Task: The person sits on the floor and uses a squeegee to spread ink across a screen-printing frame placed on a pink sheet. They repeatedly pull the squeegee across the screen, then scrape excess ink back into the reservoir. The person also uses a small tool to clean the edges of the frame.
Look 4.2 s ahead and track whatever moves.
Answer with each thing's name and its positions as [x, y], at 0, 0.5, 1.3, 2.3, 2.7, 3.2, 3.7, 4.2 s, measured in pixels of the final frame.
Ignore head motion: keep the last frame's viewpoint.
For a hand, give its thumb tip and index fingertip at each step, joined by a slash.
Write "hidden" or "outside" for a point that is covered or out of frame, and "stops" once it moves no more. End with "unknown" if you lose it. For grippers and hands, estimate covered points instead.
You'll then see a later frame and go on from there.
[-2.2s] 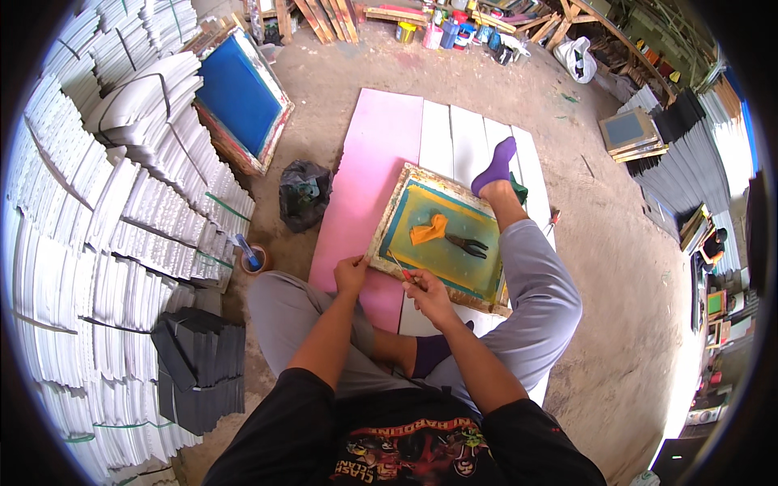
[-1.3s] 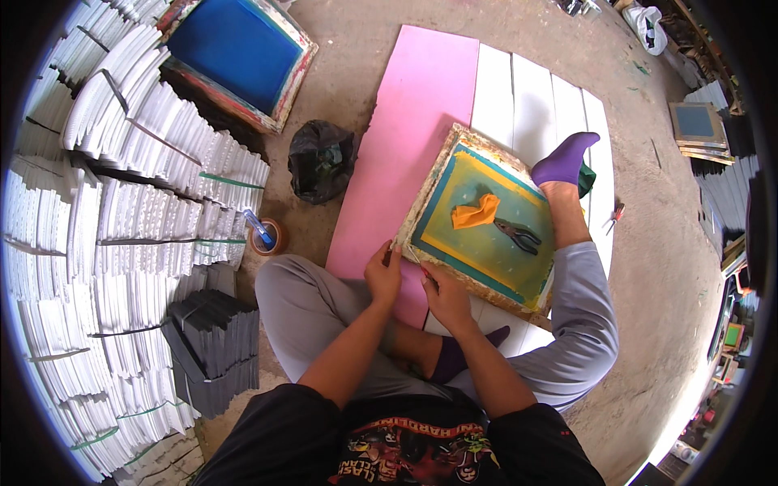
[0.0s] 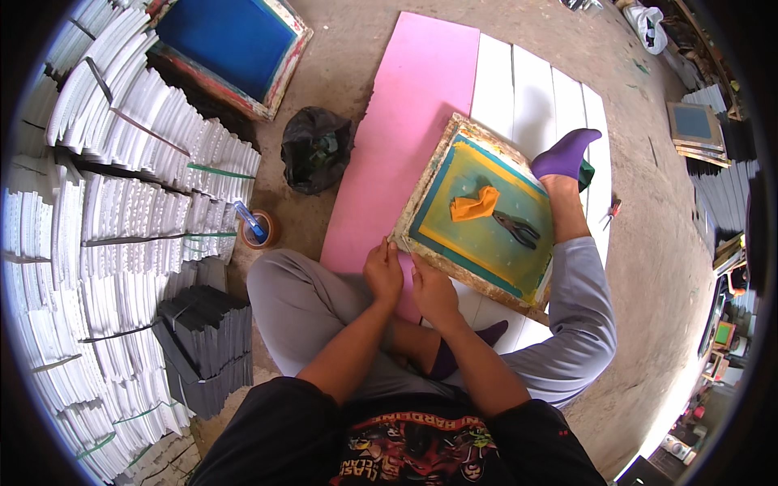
right hand: [413, 270]/[414, 254] [415, 268]/[415, 252] [415, 260]/[414, 242] [421, 261]/[422, 248] [410, 261]/[412, 249] [414, 262]/[416, 244] [416, 261]/[411, 250] [417, 250]/[409, 243]

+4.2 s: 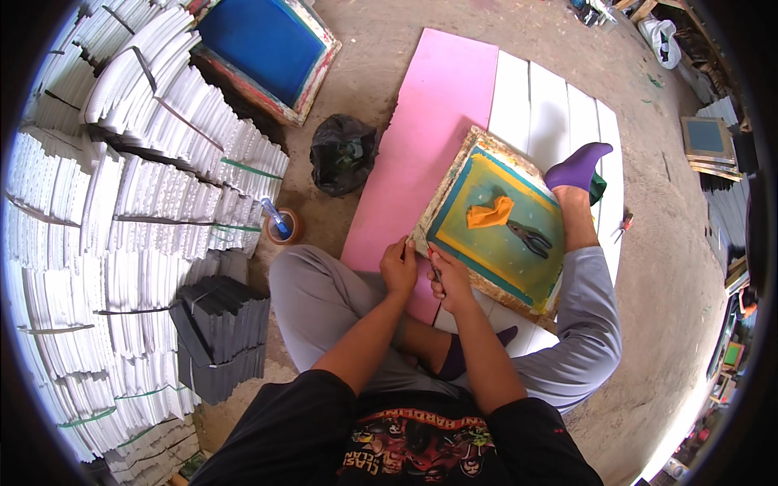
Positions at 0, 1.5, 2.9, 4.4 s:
red-handled screwdriver: [432, 255] [433, 236] [441, 244] [440, 238]
right hand: [435, 254]/[427, 248] [435, 250]/[434, 247] [446, 243]/[439, 235] [443, 249]/[443, 238]

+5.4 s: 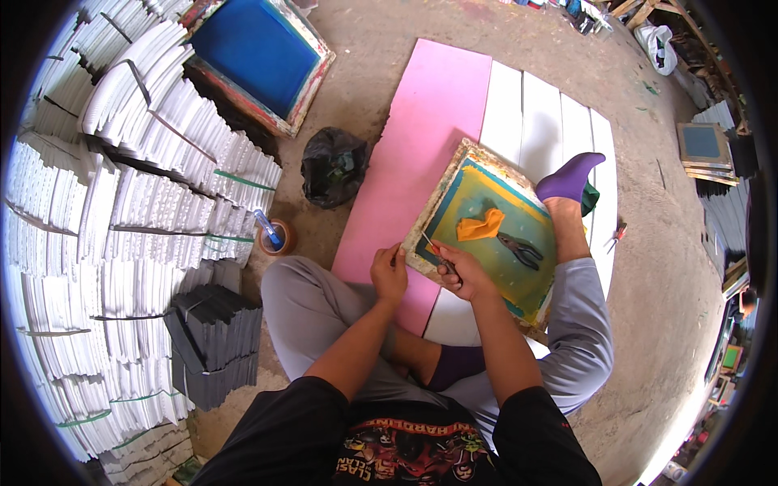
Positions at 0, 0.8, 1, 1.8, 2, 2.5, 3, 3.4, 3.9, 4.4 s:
red-handled screwdriver: [435, 250] [434, 244] [434, 244] [437, 240] [436, 239] [432, 237] [437, 242] [440, 242] [436, 240] [444, 236]
right hand: [442, 248]/[433, 241] [440, 244]/[431, 238] [442, 248]/[434, 243] [442, 249]/[439, 240] [443, 249]/[440, 240] [431, 252]/[433, 246] [444, 250]/[438, 247] [445, 249]/[439, 240] [443, 240]/[434, 234] [449, 247]/[448, 237]

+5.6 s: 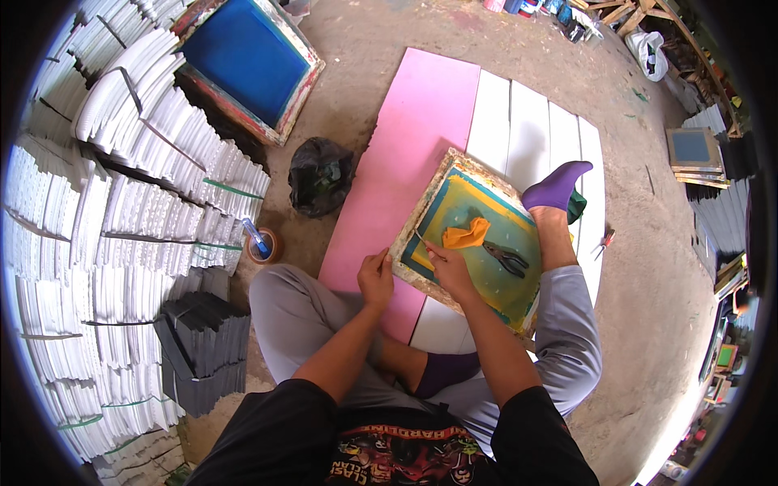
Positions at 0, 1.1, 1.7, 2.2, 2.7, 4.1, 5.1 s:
right hand: [428, 255]/[426, 242] [428, 243]/[422, 232] [437, 247]/[436, 238] [433, 248]/[431, 238] [432, 247]/[430, 240] [435, 236]/[427, 231] [440, 239]/[437, 232]

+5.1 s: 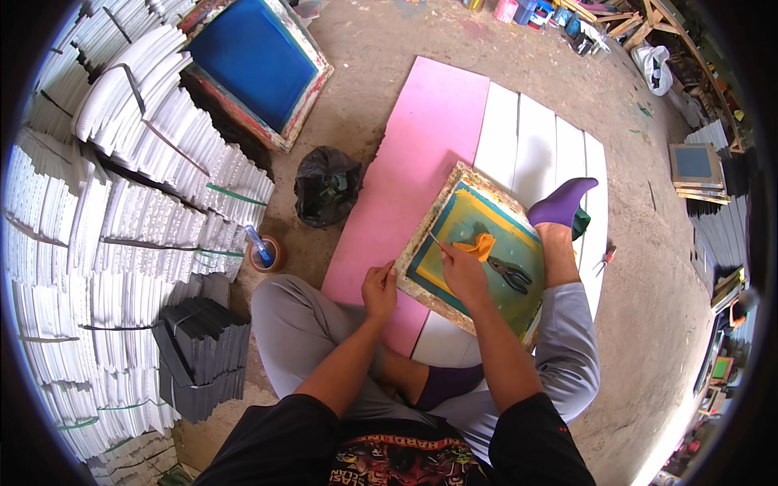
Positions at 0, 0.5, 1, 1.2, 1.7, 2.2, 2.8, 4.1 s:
left hand: [393, 270]/[392, 261] [391, 270]/[391, 262] [390, 271]/[389, 262] [389, 271]/[388, 261] [388, 271]/[387, 262] [390, 271]/[389, 262] [392, 266]/[390, 261] [401, 254]/[398, 251]

